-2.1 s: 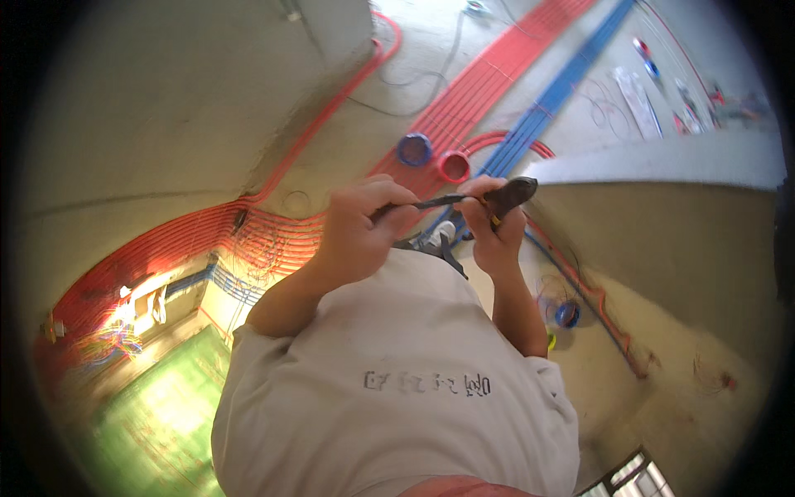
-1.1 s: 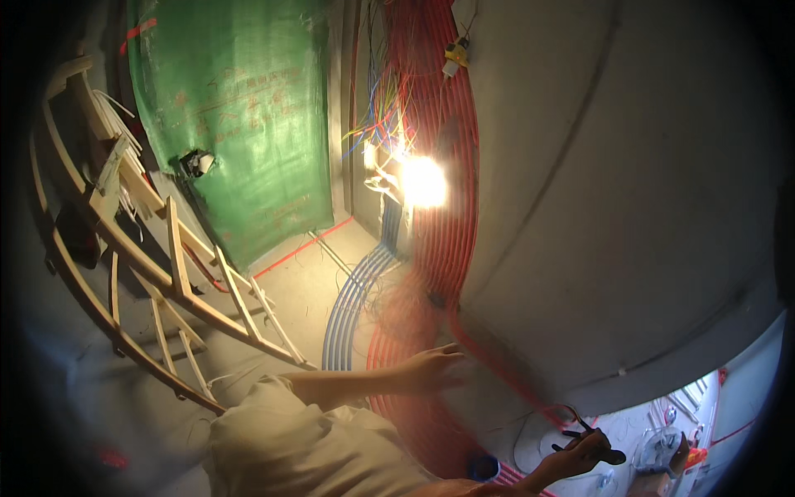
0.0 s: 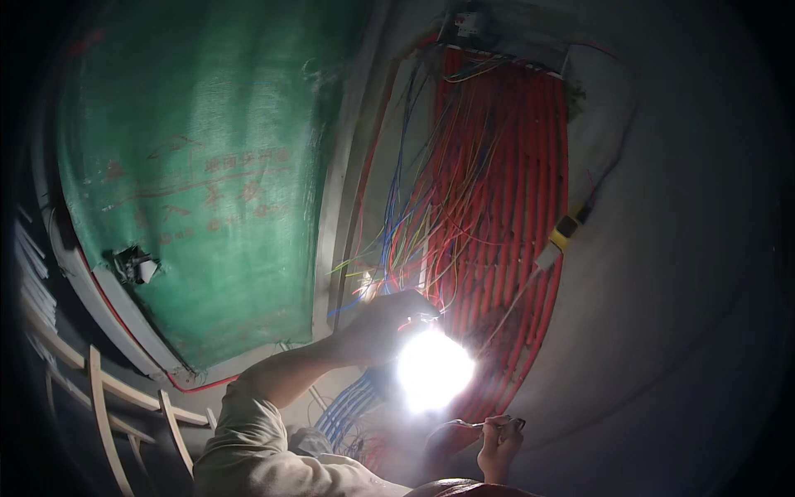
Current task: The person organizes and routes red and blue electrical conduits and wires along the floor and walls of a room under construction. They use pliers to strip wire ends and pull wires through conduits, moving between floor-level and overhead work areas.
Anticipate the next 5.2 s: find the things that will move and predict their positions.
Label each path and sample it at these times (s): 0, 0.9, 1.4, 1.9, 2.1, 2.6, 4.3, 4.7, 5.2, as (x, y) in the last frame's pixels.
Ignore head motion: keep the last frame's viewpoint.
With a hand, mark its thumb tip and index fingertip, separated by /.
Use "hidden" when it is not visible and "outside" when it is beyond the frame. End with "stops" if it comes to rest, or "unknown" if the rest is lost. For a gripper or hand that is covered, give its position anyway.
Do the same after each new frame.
pliers with black and yellow handles: (511, 430) (467, 394) (451, 398) (439, 393) (433, 399) (424, 421) hidden hidden hidden
bundle of red, blue and yellow-green wires: (470, 425) (427, 383) (409, 385) (409, 378) (402, 382) (409, 387) hidden hidden hidden
bright work lamp: (434, 369) (457, 369) stops
left hand: (423, 324)/(434, 313) (465, 42)/(478, 40) (481, 49)/(486, 49) (483, 46)/(484, 49) (484, 45)/(482, 46) (414, 221)/(433, 216) unknown
right hand: (489, 423)/(487, 429) (452, 391)/(462, 391) (442, 390)/(446, 393) (427, 383)/(428, 389) (422, 388)/(422, 394) (422, 395)/(421, 398) unknown

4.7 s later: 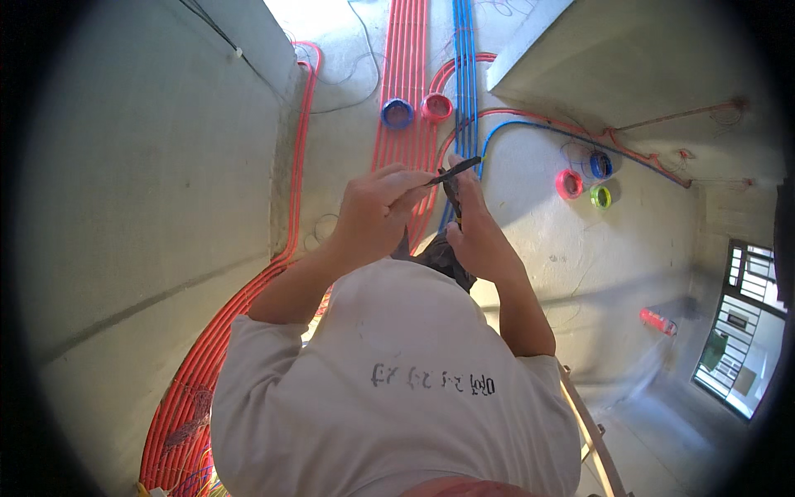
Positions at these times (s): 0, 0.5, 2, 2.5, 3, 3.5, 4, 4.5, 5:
pliers with black and yellow handles: (451, 190) (470, 99) (442, 33) (450, 21) (468, 17) (519, 51) (549, 57) (493, 31) (483, 20)
bundle of red, blue and yellow-green wires: (437, 180) (459, 82) (401, 31) (423, 31) (460, 10) (481, 26) (504, 34) (463, 21) (454, 18)
left hand: (421, 190)/(428, 177) (451, 89)/(454, 79) (391, 34)/(390, 29) (406, 29)/(394, 31) outside outside outside (363, 29)/(377, 41) (446, 53)/(446, 57)
right hand: (457, 224)/(457, 159) (480, 125)/(462, 74) (430, 51)/(427, 44) (444, 36)/(435, 40) (463, 29)/(462, 43) (502, 59)/(510, 54) (530, 64)/(538, 68) (475, 41)/(469, 42) (461, 26)/(460, 32)

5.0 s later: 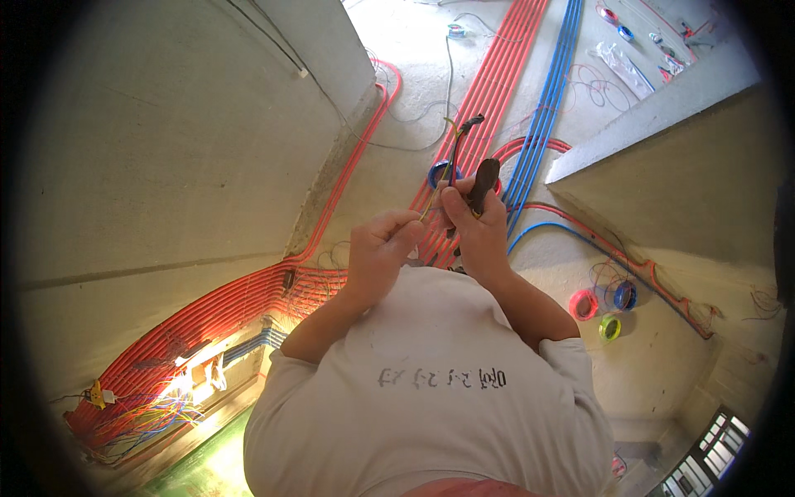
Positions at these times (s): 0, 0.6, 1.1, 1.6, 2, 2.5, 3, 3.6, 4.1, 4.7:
pliers with black and yellow handles: (483, 185) (477, 198) (483, 199) (519, 190) (550, 175) (614, 76) (662, 100) (598, 40) outside outside
bundle of red, blue and yellow-green wires: (450, 174) (447, 189) (444, 202) (466, 236) (501, 214) (467, 141) (466, 103) (498, 29) outside outside
left hand: (416, 223)/(420, 221) (425, 222)/(427, 219) (433, 230)/(429, 242) (447, 256)/(446, 269) (495, 239)/(484, 233) (370, 216)/(373, 209) (282, 194)/(278, 203) (323, 43)/(321, 49) outside outside
right hand: (447, 192)/(449, 195) (444, 206)/(444, 202) (450, 215)/(449, 203) (489, 202)/(481, 167) (531, 185)/(529, 161) (594, 64)/(594, 53) (656, 79)/(655, 77) (581, 33)/(586, 32) outside outside

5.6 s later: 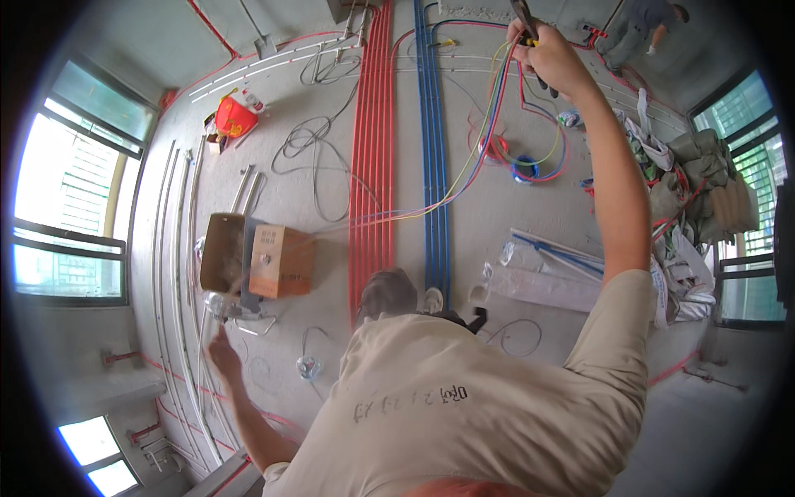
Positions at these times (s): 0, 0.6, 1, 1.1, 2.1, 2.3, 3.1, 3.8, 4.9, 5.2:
pliers with black and yellow handles: (528, 30) outside outside outside outside outside outside outside outside outside
bundle of red, blue and yellow-green wires: (460, 186) (466, 15) outside outside outside outside outside outside outside outside
left hand: (223, 325)/(228, 337) (259, 33)/(252, 48) outside outside outside outside outside outside outside outside
right hand: (518, 48)/(517, 43) outside outside outside outside outside outside outside outside outside

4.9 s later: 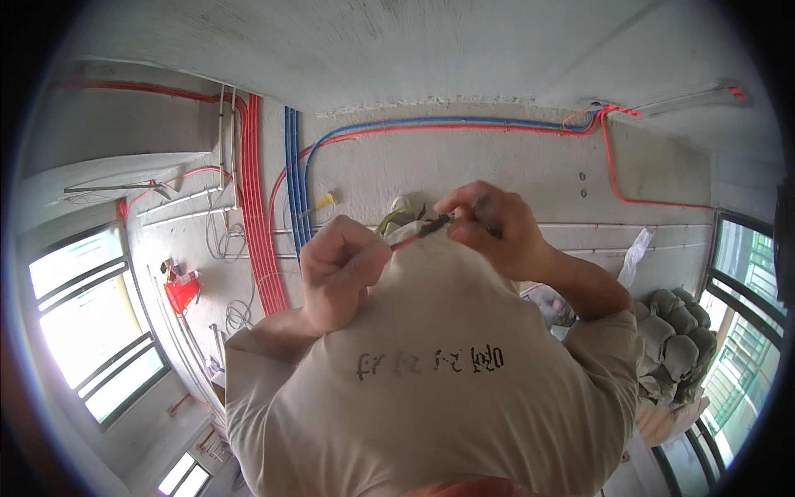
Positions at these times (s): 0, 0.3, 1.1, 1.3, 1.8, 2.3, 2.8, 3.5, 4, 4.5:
pliers with black and yellow handles: (486, 211) (446, 194) (428, 222) (426, 198) (434, 174) (423, 246) (490, 189) (427, 198) (482, 205) (553, 219)
bundle of red, blue and yellow-green wires: (404, 237) (379, 191) (379, 215) (350, 150) (394, 192) (376, 268) (329, 198) (389, 224) (404, 228) (419, 200)
left hand: (380, 252)/(368, 254) (356, 201)/(354, 202) (360, 208)/(359, 206) (336, 164)/(344, 166) (380, 204)/(379, 195) (354, 274)/(350, 266) (310, 198)/(311, 204) (376, 220)/(372, 220) (367, 217)/(365, 218) (407, 184)/(399, 191)
right hand: (449, 243)/(447, 220) (425, 211)/(422, 205) (413, 245)/(423, 231) (405, 229)/(410, 225) (407, 193)/(414, 198) (415, 281)/(421, 270) (447, 229)/(450, 234) (407, 235)/(415, 215) (456, 212)/(479, 208) (540, 218)/(540, 217)

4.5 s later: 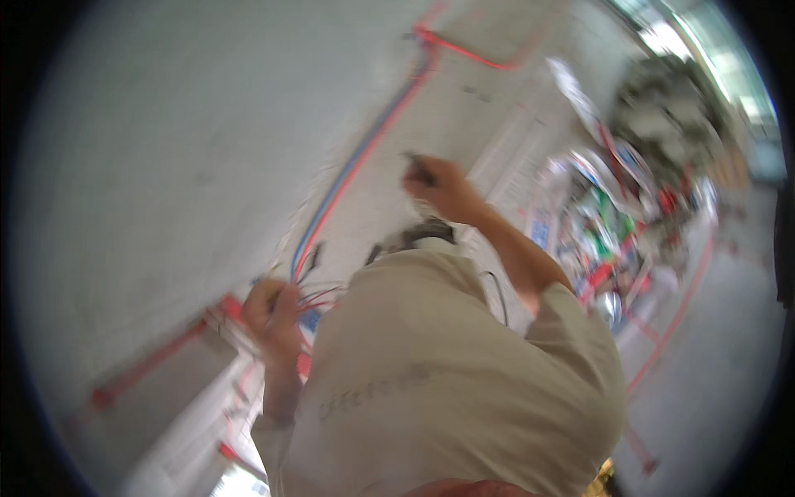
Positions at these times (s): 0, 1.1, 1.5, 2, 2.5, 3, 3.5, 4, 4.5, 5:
pliers with black and yellow handles: (421, 171) (369, 239) (548, 86) (464, 123) (334, 197) (312, 274) (297, 263) (291, 298) (320, 220) (288, 248)
bundle of red, blue and yellow-green wires: (304, 285) (337, 266) (268, 277) (302, 245) (325, 246) (312, 289) (292, 325) (282, 329) (297, 330) (284, 290)
left hand: (286, 286)/(287, 294) (340, 275)/(334, 277) (265, 290)/(270, 295) (290, 257)/(302, 248) (324, 263)/(325, 250) (322, 302)/(313, 292) (275, 330)/(300, 329) (270, 333)/(289, 332) (287, 338)/(291, 327) (285, 304)/(287, 297)
right hand: (410, 184)/(412, 183) (361, 273)/(360, 265) (526, 99)/(529, 98) (571, 146)/(573, 143) (324, 220)/(318, 234) (307, 270)/(303, 267) (317, 301)/(304, 281) (303, 298)/(265, 292) (333, 245)/(333, 233) (288, 285)/(284, 275)

